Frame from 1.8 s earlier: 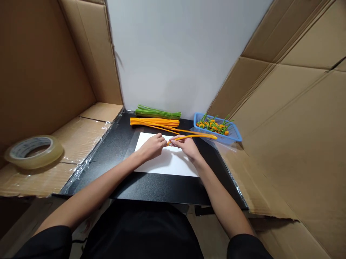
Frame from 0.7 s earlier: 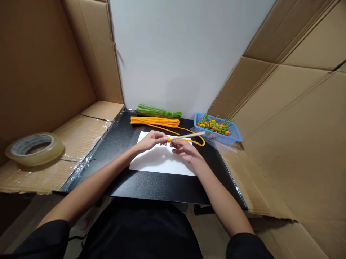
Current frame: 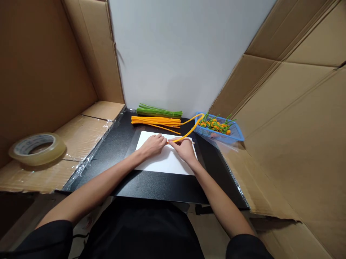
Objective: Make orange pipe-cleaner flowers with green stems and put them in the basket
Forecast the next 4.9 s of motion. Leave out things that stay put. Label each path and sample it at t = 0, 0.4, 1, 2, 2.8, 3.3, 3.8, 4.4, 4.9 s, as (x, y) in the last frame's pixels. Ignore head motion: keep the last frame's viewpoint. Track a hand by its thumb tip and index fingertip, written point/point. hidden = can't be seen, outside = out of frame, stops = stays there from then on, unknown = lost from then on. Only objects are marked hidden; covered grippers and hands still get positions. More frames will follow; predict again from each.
thin wooden stick: (176, 142) (176, 130) (181, 132) (175, 134) (181, 157) (173, 140) (181, 133) (175, 146) (177, 130)
orange pipe cleaner: (194, 127) (213, 148) (223, 156) (226, 151) (217, 160) (204, 138) (212, 150) (199, 136) (216, 150)
left hand: (162, 144)/(164, 144) (164, 138)/(162, 141) (170, 137)/(165, 145) (163, 141)/(162, 143) (165, 151)/(162, 155) (163, 142)/(163, 143) (171, 138)/(165, 145) (161, 146)/(163, 147) (165, 136)/(165, 143)
right hand: (170, 141)/(168, 142) (169, 137)/(168, 137) (172, 140)/(173, 137) (169, 139)/(170, 137) (171, 147)/(172, 147) (171, 140)/(169, 140) (174, 138)/(176, 137) (172, 142)/(172, 145) (174, 136)/(174, 136)

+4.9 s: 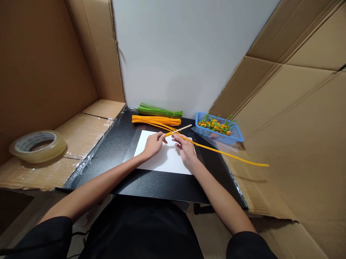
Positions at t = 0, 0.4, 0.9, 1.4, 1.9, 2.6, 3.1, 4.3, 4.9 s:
thin wooden stick: (177, 130) (178, 132) (179, 130) (182, 133) (174, 155) (175, 135) (183, 134) (176, 127) (176, 152)
orange pipe cleaner: (216, 150) (204, 145) (203, 143) (200, 145) (190, 132) (206, 147) (194, 140) (198, 142) (186, 138)
left hand: (165, 136)/(165, 142) (171, 139)/(168, 145) (172, 138)/(169, 144) (170, 141)/(165, 146) (161, 149)/(159, 152) (164, 136)/(163, 144) (170, 136)/(164, 144) (164, 129)/(163, 139) (166, 145)/(156, 149)
right hand: (174, 135)/(174, 135) (175, 137)/(178, 136) (175, 137)/(178, 139) (173, 140)/(175, 136) (167, 148)/(170, 147) (172, 137)/(172, 136) (175, 137)/(176, 137) (174, 134)/(171, 136) (173, 147)/(173, 147)

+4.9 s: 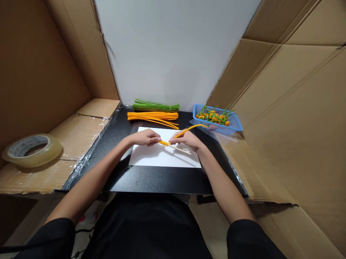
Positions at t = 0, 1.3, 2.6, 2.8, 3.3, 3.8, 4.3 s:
thin wooden stick: (174, 147) (175, 122) (169, 131) (169, 128) (174, 123) (169, 143) (169, 124)
orange pipe cleaner: (183, 132) (195, 142) (195, 122) (188, 140) (196, 134) (177, 132) (191, 132)
left hand: (163, 140)/(154, 145) (164, 127)/(162, 135) (159, 132)/(155, 134) (159, 130)/(154, 133) (162, 125)/(158, 134) (158, 136)/(153, 140) (156, 125)/(155, 134)
right hand: (170, 141)/(170, 142) (172, 128)/(174, 128) (169, 132)/(169, 132) (168, 132)/(168, 131) (172, 130)/(172, 128) (169, 137)/(170, 134) (170, 129)/(170, 127)

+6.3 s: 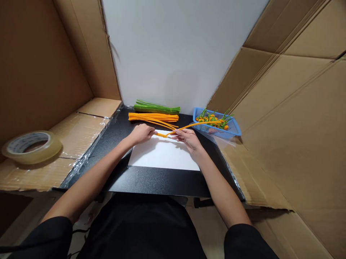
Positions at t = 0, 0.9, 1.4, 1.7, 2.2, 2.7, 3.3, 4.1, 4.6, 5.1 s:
thin wooden stick: (167, 136) (168, 120) (171, 148) (168, 132) (168, 124) (170, 141) (164, 126) (168, 143) (164, 127) (169, 125)
orange pipe cleaner: (178, 129) (177, 132) (175, 137) (178, 132) (173, 131) (173, 136) (170, 130) (171, 140) (169, 128) (170, 126)
left hand: (155, 132)/(151, 137) (155, 120)/(152, 130) (161, 140)/(152, 144) (156, 131)/(153, 135) (156, 124)/(153, 133) (158, 136)/(148, 141) (152, 126)/(149, 134) (157, 138)/(150, 142) (152, 127)/(149, 135) (158, 127)/(152, 134)
right hand: (174, 131)/(173, 132) (173, 133)/(173, 132) (173, 138)/(174, 136) (176, 130)/(175, 131) (173, 132)/(173, 131) (174, 133)/(176, 132) (172, 133)/(171, 132) (176, 133)/(177, 131) (177, 129)/(176, 129) (173, 134)/(173, 135)

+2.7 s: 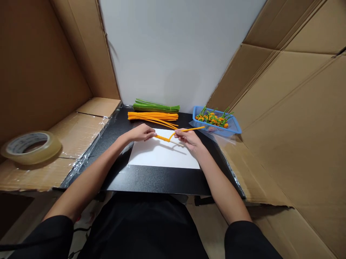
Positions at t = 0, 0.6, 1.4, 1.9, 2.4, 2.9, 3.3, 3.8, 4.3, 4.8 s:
thin wooden stick: (169, 140) (164, 125) (168, 142) (164, 126) (168, 124) (169, 141) (167, 128) (166, 120) (173, 133) (172, 145)
orange pipe cleaner: (172, 135) (169, 129) (170, 139) (169, 126) (170, 125) (171, 141) (169, 128) (167, 120) (171, 133) (172, 144)
left hand: (157, 135)/(148, 140) (151, 125)/(149, 133) (156, 137)/(150, 141) (151, 126)/(149, 134) (158, 126)/(152, 133) (156, 136)/(147, 142) (153, 127)/(148, 135) (156, 122)/(150, 130) (160, 131)/(151, 137) (159, 139)/(151, 143)

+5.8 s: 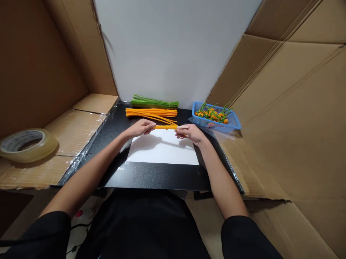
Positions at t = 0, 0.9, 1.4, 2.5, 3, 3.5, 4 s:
thin wooden stick: (170, 127) (167, 125) (169, 129) (167, 121) (170, 125) (169, 122) (168, 135)
orange pipe cleaner: (168, 127) (167, 125) (166, 129) (166, 122) (168, 124) (166, 122) (165, 135)
left hand: (158, 126)/(149, 131) (155, 126)/(152, 130) (157, 128)/(148, 133) (155, 122)/(152, 130) (158, 122)/(153, 130) (157, 120)/(151, 128) (157, 134)/(146, 135)

